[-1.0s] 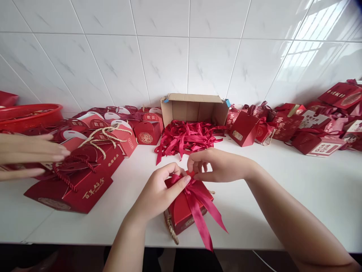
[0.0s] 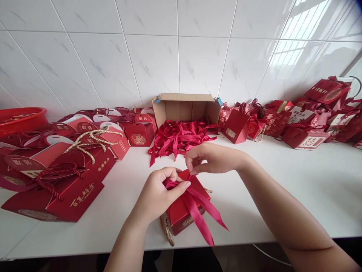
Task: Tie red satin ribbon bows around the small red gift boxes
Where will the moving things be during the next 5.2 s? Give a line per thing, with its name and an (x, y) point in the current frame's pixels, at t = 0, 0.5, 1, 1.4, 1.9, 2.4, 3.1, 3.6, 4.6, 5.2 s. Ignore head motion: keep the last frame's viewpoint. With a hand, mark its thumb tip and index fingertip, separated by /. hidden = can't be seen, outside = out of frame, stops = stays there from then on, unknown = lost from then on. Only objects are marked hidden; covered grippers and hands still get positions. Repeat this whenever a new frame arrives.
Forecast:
left hand: (187, 181)/(169, 188) (188, 183)/(175, 190) (183, 175)/(176, 189) (182, 171)/(176, 188) (181, 172)/(178, 184) (183, 177)/(177, 182) (184, 180)/(179, 181) (187, 183)/(182, 184) (185, 175)/(177, 187) (136, 157)/(160, 167)
right hand: (195, 172)/(193, 175) (197, 169)/(196, 170) (192, 182)/(193, 177) (183, 191)/(185, 188) (181, 194)/(185, 192) (188, 175)/(187, 171) (192, 179)/(195, 173) (196, 180)/(198, 174) (200, 165)/(197, 163) (189, 186)/(190, 193)

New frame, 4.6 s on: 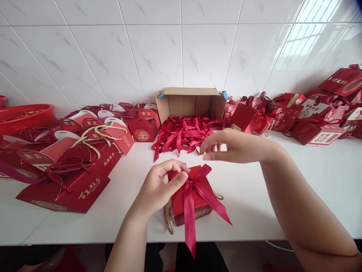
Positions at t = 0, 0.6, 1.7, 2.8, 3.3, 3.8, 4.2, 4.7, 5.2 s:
red gift box with gold rope handles: (191, 196) (188, 199) (331, 161) hidden hidden hidden hidden hidden hidden
red satin ribbon: (191, 183) (188, 186) (359, 153) hidden hidden hidden hidden hidden hidden
red gift box with red cord handles: (68, 188) (68, 188) (68, 188) (68, 188) (109, 183) (138, 179) (169, 177) (165, 178) (169, 174)
red satin ribbon: hidden hidden hidden (179, 143) (253, 86) (267, 166) (225, 160) (204, 200) (218, 168)
left hand: (188, 170)/(180, 182) (138, 152)/(162, 162) (159, 154)/(154, 153) (123, 155)/(116, 155) unknown
right hand: (204, 160)/(201, 159) (193, 181)/(193, 189) (352, 101)/(350, 103) (182, 148)/(172, 146) (261, 74)/(257, 56) (234, 85)/(225, 75) (193, 137)/(188, 145) (143, 204)/(157, 184) (186, 145)/(209, 152)

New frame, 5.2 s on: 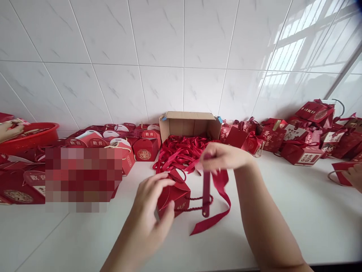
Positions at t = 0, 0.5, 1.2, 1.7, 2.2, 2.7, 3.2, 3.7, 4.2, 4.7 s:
red gift box with red cord handles: (174, 195) (175, 198) (174, 208) (177, 211) (178, 210) (176, 211) (180, 211) (176, 210) (172, 213) (174, 214)
red satin ribbon: (223, 189) (230, 184) (217, 191) (218, 191) (218, 190) (217, 190) (218, 192) (210, 180) (187, 203) (187, 206)
left hand: (173, 201)/(175, 185) (169, 188)/(173, 180) (174, 220)/(174, 184) (178, 208)/(177, 189) (179, 197)/(181, 195) (176, 191)/(178, 192) (169, 184)/(170, 188) (169, 198)/(164, 189) (153, 184)/(153, 186) (153, 186)/(155, 190)
right hand: (194, 168)/(214, 174) (209, 142)/(206, 142) (194, 178)/(188, 186) (191, 176)/(181, 179) (191, 178)/(185, 180) (183, 192)/(172, 183) (177, 195)/(178, 195) (255, 109)/(246, 133) (168, 186)/(178, 172) (169, 198)/(175, 183)

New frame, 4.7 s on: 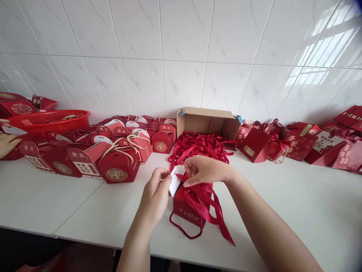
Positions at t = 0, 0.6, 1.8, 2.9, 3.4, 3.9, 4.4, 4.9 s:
red gift box with red cord handles: (191, 202) (200, 206) (200, 207) stops
red satin ribbon: (204, 198) (210, 201) (220, 202) (202, 180) (203, 187) (205, 184) (210, 188) (215, 192)
left hand: (172, 174)/(172, 178) (182, 174)/(181, 189) (182, 187)/(181, 196) (171, 171)/(174, 171) (169, 182)/(170, 182) (165, 169)/(167, 169) (172, 159)/(168, 157) (190, 123)/(193, 124)
right hand: (186, 188)/(192, 175) (186, 191)/(191, 181) (224, 198)/(224, 198) (243, 179)/(243, 179) (250, 185)/(253, 199) (246, 173)/(243, 176) (275, 162)/(268, 161) (275, 124)/(251, 128)

